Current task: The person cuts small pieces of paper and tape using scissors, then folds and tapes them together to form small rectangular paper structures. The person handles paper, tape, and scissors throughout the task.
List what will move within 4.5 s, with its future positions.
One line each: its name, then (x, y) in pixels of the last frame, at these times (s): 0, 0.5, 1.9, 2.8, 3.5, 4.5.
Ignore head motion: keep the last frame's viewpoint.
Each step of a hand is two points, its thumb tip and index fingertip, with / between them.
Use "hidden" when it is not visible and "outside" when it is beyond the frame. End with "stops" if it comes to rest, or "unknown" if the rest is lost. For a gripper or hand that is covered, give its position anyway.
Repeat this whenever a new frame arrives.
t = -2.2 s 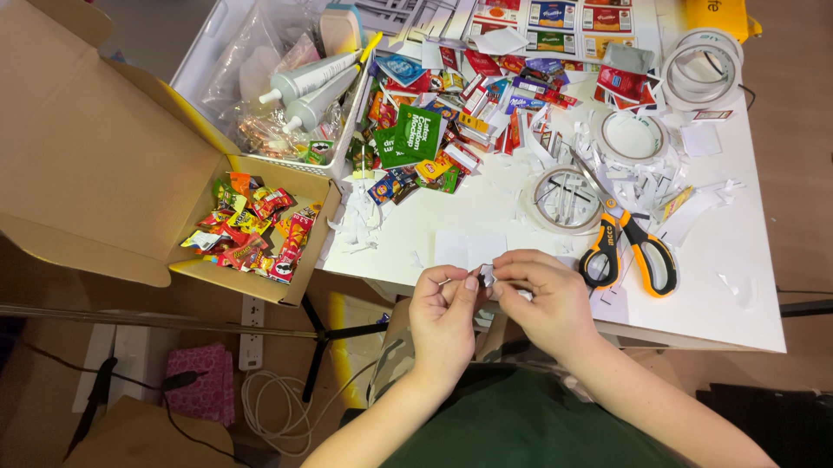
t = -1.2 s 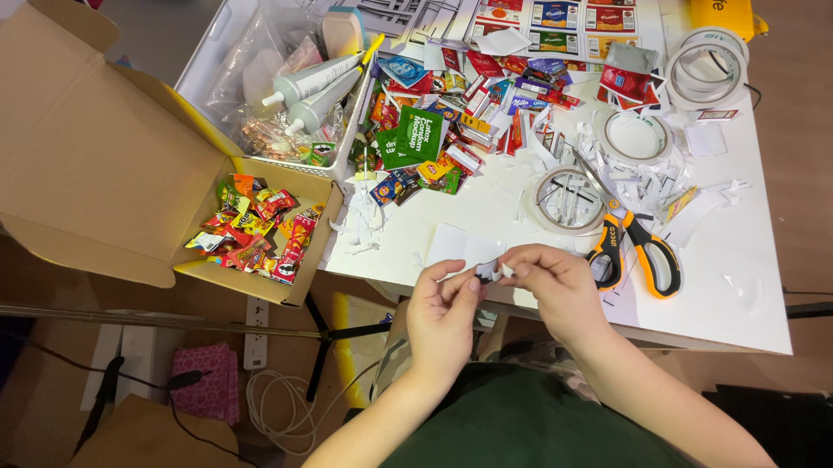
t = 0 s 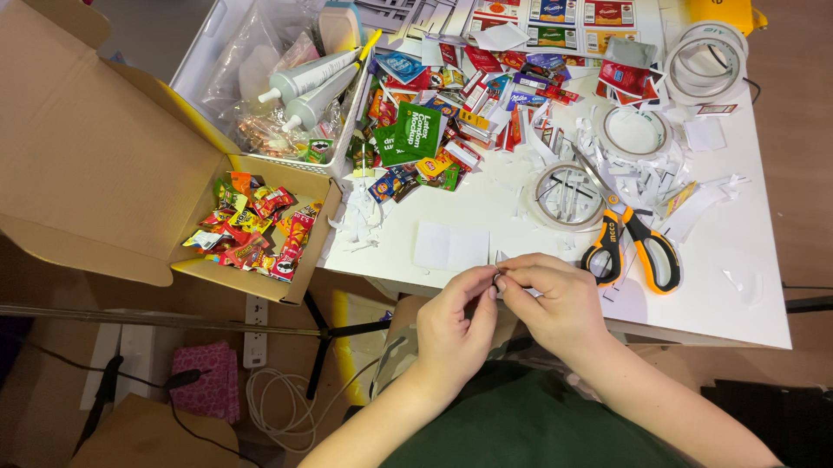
left hand: (488, 290)/(493, 267) (487, 291)/(485, 264) (480, 287)/(471, 267) (483, 287)/(473, 273) (490, 289)/(498, 267) (492, 298)/(504, 277)

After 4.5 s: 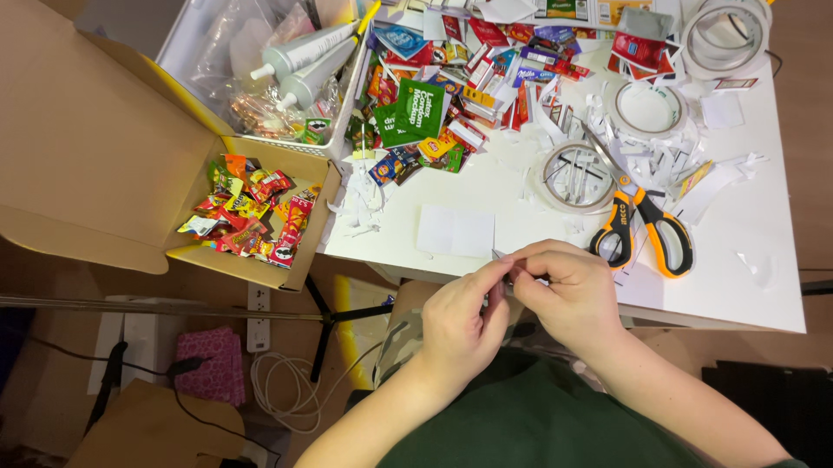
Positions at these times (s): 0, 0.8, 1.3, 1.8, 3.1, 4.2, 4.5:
black and white paper strip: (502, 264) (500, 247) (491, 254) (496, 240) (503, 223) (507, 216) (511, 220)
small torn white paper scrap: hidden (509, 260) (504, 253) (512, 267) (521, 228) (615, 192) (680, 180)
left hand: (498, 285)/(511, 262) (496, 278)/(485, 260) (471, 262)/(455, 255) (490, 260)/(481, 257) (475, 240)/(468, 240) (466, 241)/(458, 241) (470, 242)/(460, 242)
right hand: (515, 268)/(516, 281) (515, 260)/(516, 262) (516, 256)/(511, 252) (498, 251)/(498, 260) (527, 227)/(530, 221) (614, 199)/(625, 184) (700, 180)/(688, 176)

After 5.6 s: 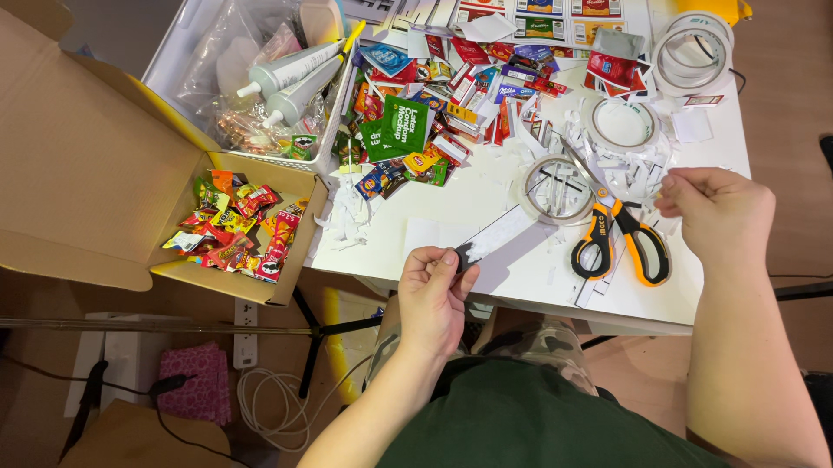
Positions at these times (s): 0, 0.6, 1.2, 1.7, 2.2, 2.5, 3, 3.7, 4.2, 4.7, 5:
black and white paper strip: (495, 235) (494, 239) (462, 238) (484, 240) (507, 262) (531, 253) (514, 271) (541, 296) (506, 282) stops
left hand: (451, 257)/(442, 257) (450, 260)/(440, 261) (422, 260)/(413, 260) (441, 265)/(432, 265) (465, 283)/(453, 264) (448, 283)/(445, 264) (469, 289)/(459, 274) (487, 295)/(488, 279) (497, 293)/(500, 288) (492, 301)/(497, 289) (491, 309)/(497, 283)
right hand: (667, 179)/(666, 179) (655, 186)/(660, 194) (667, 186)/(657, 184) (604, 209)/(606, 197) (529, 253)/(527, 235) (568, 243)/(559, 227) (550, 273)/(542, 247) (542, 289)/(529, 266) (508, 289)/(510, 280) (506, 296)/(505, 292) (506, 296)/(507, 287)

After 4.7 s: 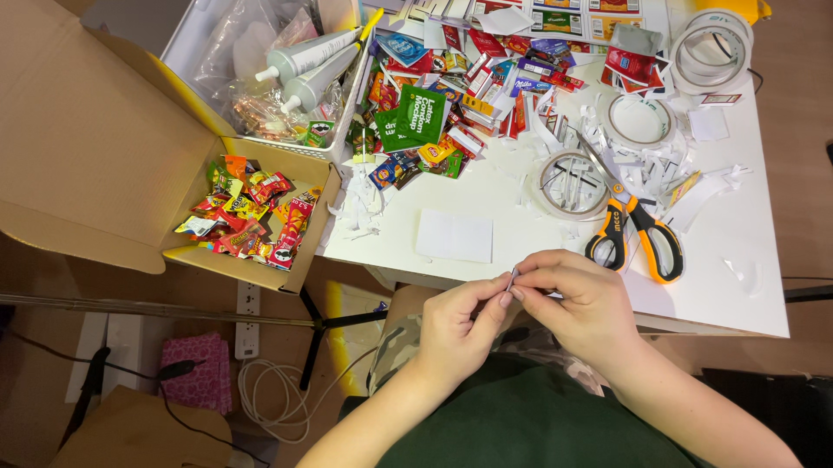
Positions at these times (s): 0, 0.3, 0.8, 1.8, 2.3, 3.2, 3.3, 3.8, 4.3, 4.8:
black and white paper strip: (512, 278) (515, 279) (515, 277) (505, 274) (504, 272) (499, 272) (498, 275) (489, 282) (469, 277) (480, 266)
left hand: (505, 293)/(510, 280) (502, 301)/(509, 276) (499, 308)/(504, 273) (496, 307)/(496, 275) (498, 310)/(497, 272) (491, 294)/(496, 273) (493, 295)/(497, 277) (476, 287)/(470, 268) (441, 282)/(434, 269) (438, 278)/(443, 266)
right hand: (519, 288)/(517, 284) (518, 288)/(520, 279) (515, 288)/(518, 278) (510, 283)/(508, 277) (509, 282)/(507, 277) (504, 282)/(501, 273) (507, 281)/(500, 276) (498, 271)/(486, 273) (483, 251)/(479, 208) (524, 211)/(539, 185)

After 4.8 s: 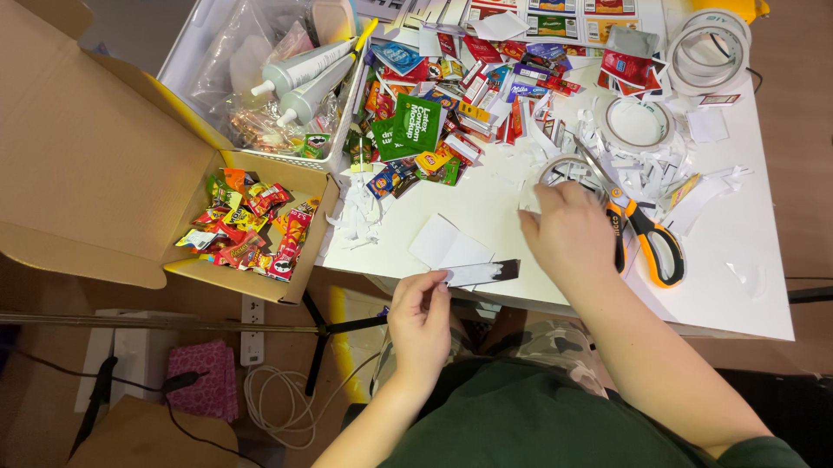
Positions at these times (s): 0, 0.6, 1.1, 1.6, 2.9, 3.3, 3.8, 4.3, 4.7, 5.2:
black and white paper strip: (480, 273) (488, 271) (497, 267) (489, 262) (501, 260) (504, 252) (501, 246) (501, 246) (507, 242) (499, 250)
thin white tape roll: (569, 182) (576, 175) (582, 189) (523, 213) (594, 213) (591, 220) (588, 222) (564, 228) (566, 239) (557, 178)
creased white paper rectangle: (450, 246) (450, 246) (459, 234) (434, 230) (419, 224) stops
left hand: (439, 286)/(444, 274) (464, 287)/(443, 261) (470, 285)/(451, 257) (443, 267)/(424, 244) (469, 277)/(469, 259) (478, 268)/(477, 267) (474, 287)/(462, 261) (483, 294)/(474, 266) (493, 281)/(487, 281) (481, 275)/(476, 254)
right hand: (524, 217)/(539, 190) (568, 195)/(574, 184) (582, 202)/(588, 188) (527, 235)/(528, 227) (535, 242)/(544, 233) (521, 248)/(545, 230) (535, 236)/(547, 228) (531, 254)/(540, 249) (520, 260)/(523, 249) (529, 224)/(523, 208)

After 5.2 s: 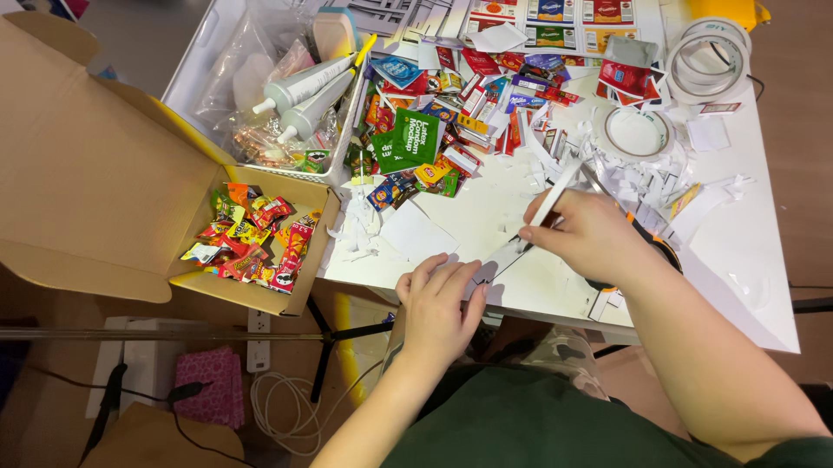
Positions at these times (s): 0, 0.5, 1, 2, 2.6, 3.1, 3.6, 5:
thin white tape roll: (554, 194) (576, 227) (568, 212) (550, 217) (547, 214) (548, 215) (570, 210) (565, 205)
left hand: (482, 286)/(478, 265) (495, 291)/(491, 268) (456, 297)/(457, 284) (468, 314)/(483, 283) (469, 316)/(485, 285) (469, 309)/(483, 278) (469, 305)/(480, 286) (492, 306)/(487, 282)
right hand: (530, 235)/(524, 219) (521, 256)/(523, 235) (531, 258)/(539, 237) (514, 248)/(524, 234) (509, 247)/(519, 233) (510, 248)/(517, 233) (535, 245)/(536, 232) (533, 248)/(536, 230)

